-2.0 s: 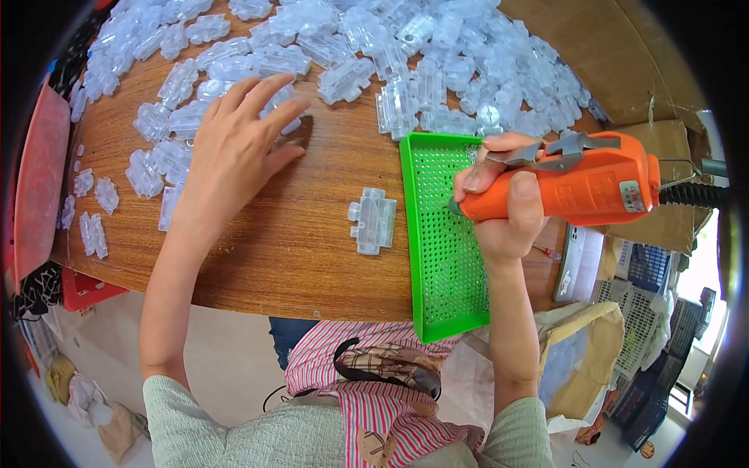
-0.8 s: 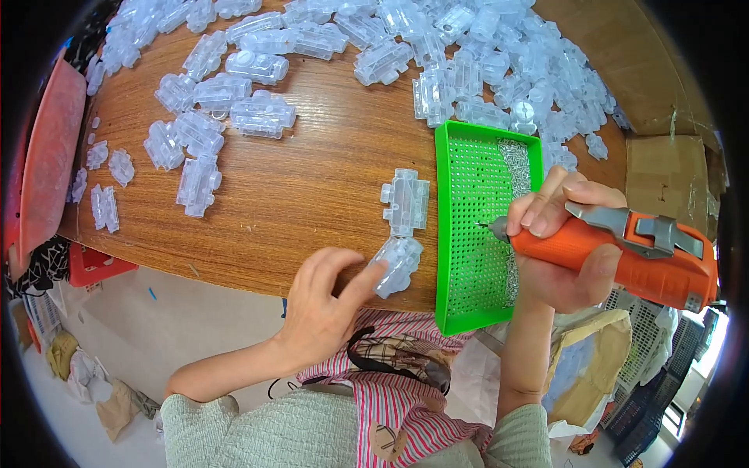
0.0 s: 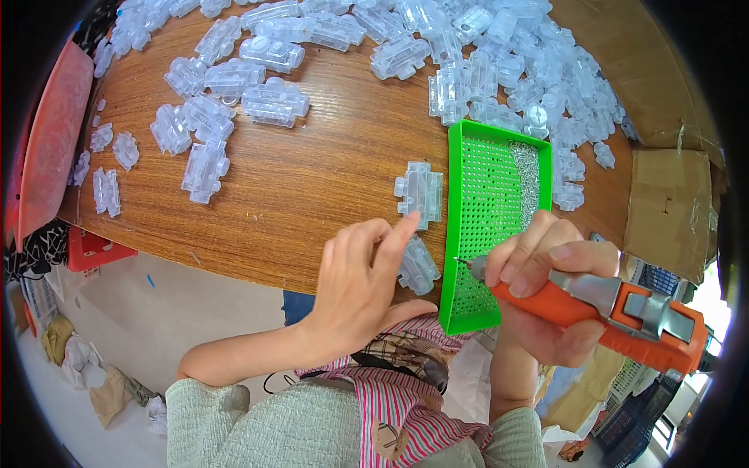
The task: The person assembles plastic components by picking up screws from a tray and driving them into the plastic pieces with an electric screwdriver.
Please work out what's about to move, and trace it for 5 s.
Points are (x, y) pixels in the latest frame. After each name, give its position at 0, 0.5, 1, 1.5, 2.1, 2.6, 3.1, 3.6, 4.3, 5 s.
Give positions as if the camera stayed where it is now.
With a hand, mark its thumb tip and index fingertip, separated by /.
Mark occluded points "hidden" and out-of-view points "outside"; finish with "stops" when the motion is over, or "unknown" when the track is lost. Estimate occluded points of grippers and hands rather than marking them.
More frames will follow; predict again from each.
orange electric screwdriver: (597, 310) (561, 311) (551, 312) (593, 211) (606, 292) (553, 273) (608, 230) (586, 210) (552, 333) (548, 310)
clear plastic housing: (415, 266) (417, 258) (415, 254) (419, 254) stops
left hand: (415, 296)/(418, 215) (410, 282)/(420, 225) (407, 285)/(409, 231) (410, 280)/(405, 234) (413, 282)/(411, 233) (411, 280)/(413, 224) (410, 282)/(409, 230) (411, 279)/(407, 229) (415, 280)/(415, 221) (414, 281)/(420, 225)
right hand: (594, 362)/(560, 252) (522, 353)/(480, 243) (491, 339)/(456, 241) (584, 205)/(538, 153) (595, 270)/(534, 177) (498, 320)/(459, 219) (606, 233)/(553, 153) (569, 199)/(527, 149) (566, 373)/(505, 265) (473, 306)/(446, 236)

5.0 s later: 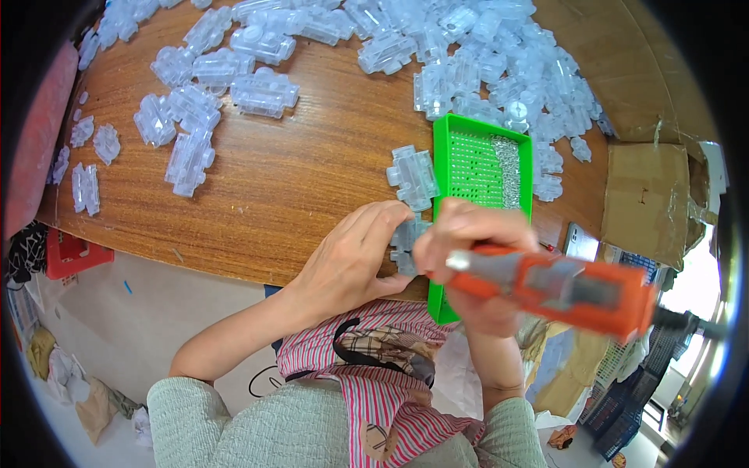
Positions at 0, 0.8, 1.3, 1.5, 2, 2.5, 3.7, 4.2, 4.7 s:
orange electric screwdriver: (548, 287) (577, 218) (592, 263) (581, 303) (550, 310) (615, 188) (606, 273) (560, 286) (598, 210)
clear plastic housing: (413, 177) (413, 177) (413, 177) (413, 177) (413, 177) (413, 177) (406, 240) (411, 239) (402, 232)
clear plastic housing: (408, 243) (401, 247) (404, 244) (403, 244) (405, 242) (326, 204) (310, 195) stops
left hand: (402, 272)/(408, 215) (383, 269)/(399, 229) (390, 265)/(401, 227) (392, 265)/(398, 221) (393, 264)/(399, 218) (343, 226)/(358, 143) (395, 267)/(412, 209) (398, 262)/(411, 214) (406, 259)/(394, 203)
right hand: (476, 286)/(443, 221) (548, 216)/(498, 167) (531, 232)/(506, 172) (527, 268)/(493, 197) (487, 298)/(450, 262) (593, 180)/(551, 120) (638, 329)/(582, 227) (521, 332)/(485, 236) (617, 223)/(545, 144)

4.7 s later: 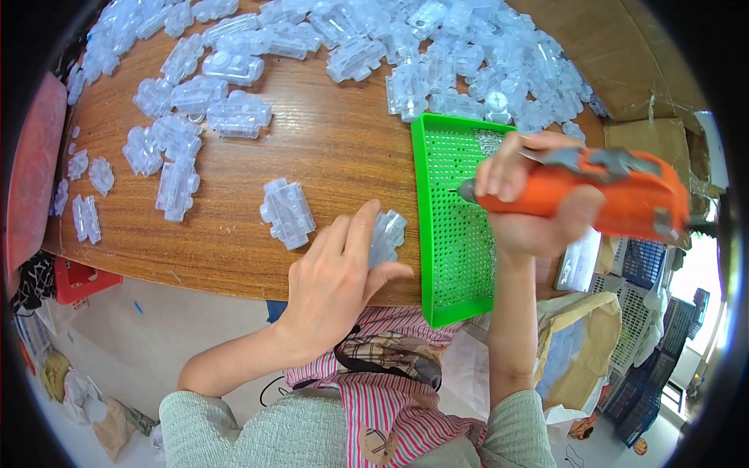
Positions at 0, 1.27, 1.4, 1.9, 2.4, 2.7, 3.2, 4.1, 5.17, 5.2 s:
orange electric screwdriver: (582, 195) (545, 263) (530, 280) (567, 156) (559, 151) (600, 250) (546, 257) (598, 189) (604, 257) (604, 266)
clear plastic housing: (384, 238) (393, 245) (392, 243) (389, 216) (388, 217) (390, 219) (386, 215) (367, 190) stops
clear plastic housing: (239, 115) (239, 115) (239, 115) (239, 115) (239, 115) (239, 115) (239, 115) (235, 108) (399, 259) (398, 259)
left hand: (392, 264)/(373, 210) (391, 249)/(380, 213) (391, 247)/(380, 211) (385, 226)/(364, 192) (384, 225)/(363, 191) (388, 225)/(364, 192) (389, 221)/(365, 189) (238, 100)/(226, 138) (386, 260)/(375, 278) (385, 262)/(375, 277)
right hand: (603, 207)/(518, 131) (522, 306)/(448, 211) (492, 330)/(433, 228) (562, 158)/(488, 103) (543, 149)/(475, 112) (644, 297)/(552, 187) (512, 289)/(442, 203) (611, 198)/(537, 127) (636, 314)/(572, 181) (634, 334)/(576, 196)

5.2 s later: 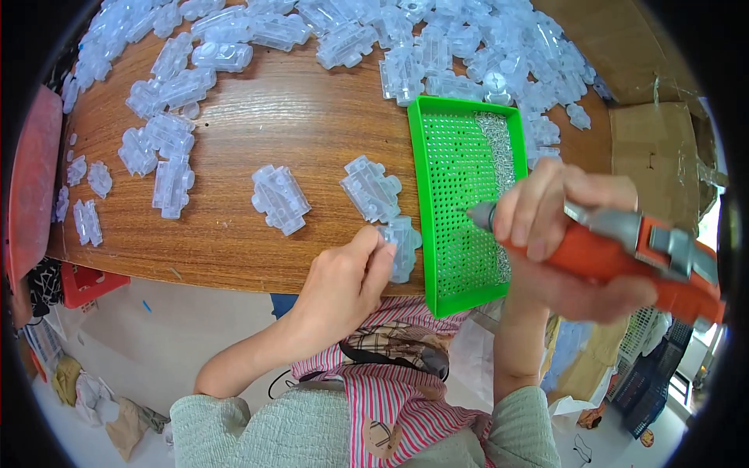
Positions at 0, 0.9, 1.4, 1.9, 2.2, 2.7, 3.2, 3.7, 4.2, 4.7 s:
orange electric screwdriver: (614, 255) (579, 295) (518, 315) (606, 256) (586, 175) (573, 160) (576, 262) (576, 244) (571, 155) (570, 153)
clear plastic housing: (400, 248) (389, 232) (389, 231) (398, 234) (399, 244) (405, 244) (408, 245) (408, 246) (405, 241) (405, 241)
left hand: (388, 251)/(378, 267) (374, 255)/(364, 269) (382, 237)/(392, 266) (390, 235)/(374, 261) (389, 233)/(368, 248) (397, 246)/(377, 252) (405, 248)/(382, 257) (404, 246)/(382, 255) stops
right hand: (645, 330)/(583, 179) (574, 341)/(504, 238) (487, 377)/(424, 249) (634, 319)/(542, 190) (578, 180)/(503, 121) (560, 160)/(496, 108) (570, 302)/(473, 191) (566, 280)/(459, 180) (566, 156)/(495, 112) (564, 156)/(490, 109)

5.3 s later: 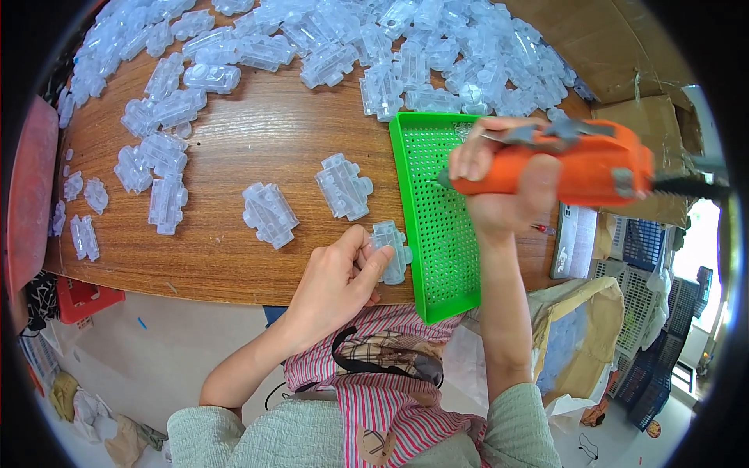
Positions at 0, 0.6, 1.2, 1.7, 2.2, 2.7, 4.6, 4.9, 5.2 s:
orange electric screwdriver: (552, 167) (537, 267) (586, 215) (537, 140) (581, 257) (518, 275) (539, 27) stops
clear plastic housing: (344, 187) (344, 187) (344, 187) (344, 187) (344, 187) (344, 187) (275, 167) (238, 149) (399, 295)
clear plastic housing: (270, 215) (270, 215) (270, 215) (270, 215) (270, 215) (270, 215) (244, 141) (189, 132) (302, 272)
clear plastic housing: (390, 252) (392, 251) (385, 248) (383, 255) (386, 256) (388, 256) (269, 179) (247, 165) (376, 341)
left hand: (386, 252)/(369, 265) (388, 251)/(369, 265) (382, 257)/(368, 273) (362, 276)/(373, 256) (366, 280)/(378, 259) (367, 279)/(380, 258) (292, 188)/(266, 141) (174, 145)/(216, 120) (278, 291)/(367, 269)
right hand: (558, 172)/(480, 117) (543, 328)/(459, 223) (613, 241)/(517, 147) (516, 137)/(451, 109) (638, 312)/(542, 206) (502, 304)/(445, 233) unknown

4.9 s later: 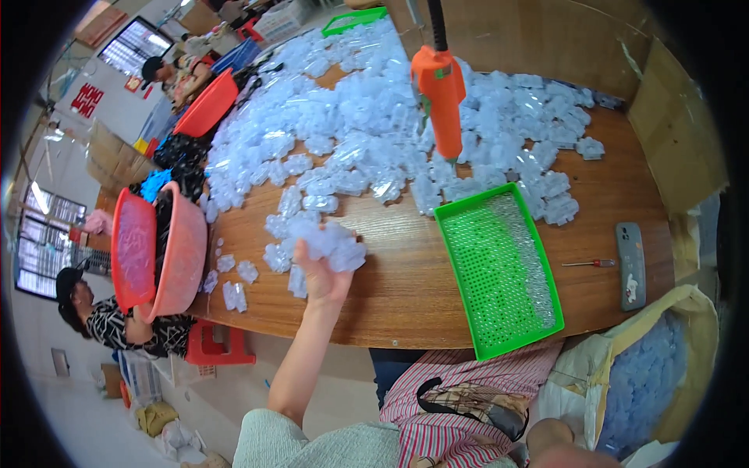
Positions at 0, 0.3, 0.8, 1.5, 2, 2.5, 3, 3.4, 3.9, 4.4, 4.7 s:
orange electric screwdriver: (441, 103) (441, 103) (441, 103) (441, 103) (441, 103) (476, 160) (512, 167) (494, 184) (488, 188) (433, 209) (402, 217)
green perforated screw tray: (500, 271) (500, 271) (500, 271) (496, 268) (493, 256) stops
clear plastic housing: (339, 246) (431, 322) hidden hidden hidden hidden hidden hidden hidden hidden hidden
clear plastic housing: (309, 236) (369, 308) hidden hidden hidden hidden hidden hidden hidden hidden hidden
clear plastic housing: (346, 255) (415, 354) hidden hidden hidden hidden hidden hidden hidden hidden hidden
clear plastic housing: (387, 186) (387, 186) (387, 186) (387, 186) (387, 186) (348, 186) (395, 248) (426, 273) (428, 269) stops
left hand: (300, 244)/(325, 229) (344, 304)/(400, 301) (663, 394)/(676, 350) (444, 286)/(415, 267) (449, 266)/(433, 229) (394, 198)/(369, 180) (396, 265)/(387, 224) (412, 287)/(437, 253) (438, 296)/(424, 243) (442, 291)/(421, 238) (445, 293)/(423, 239)

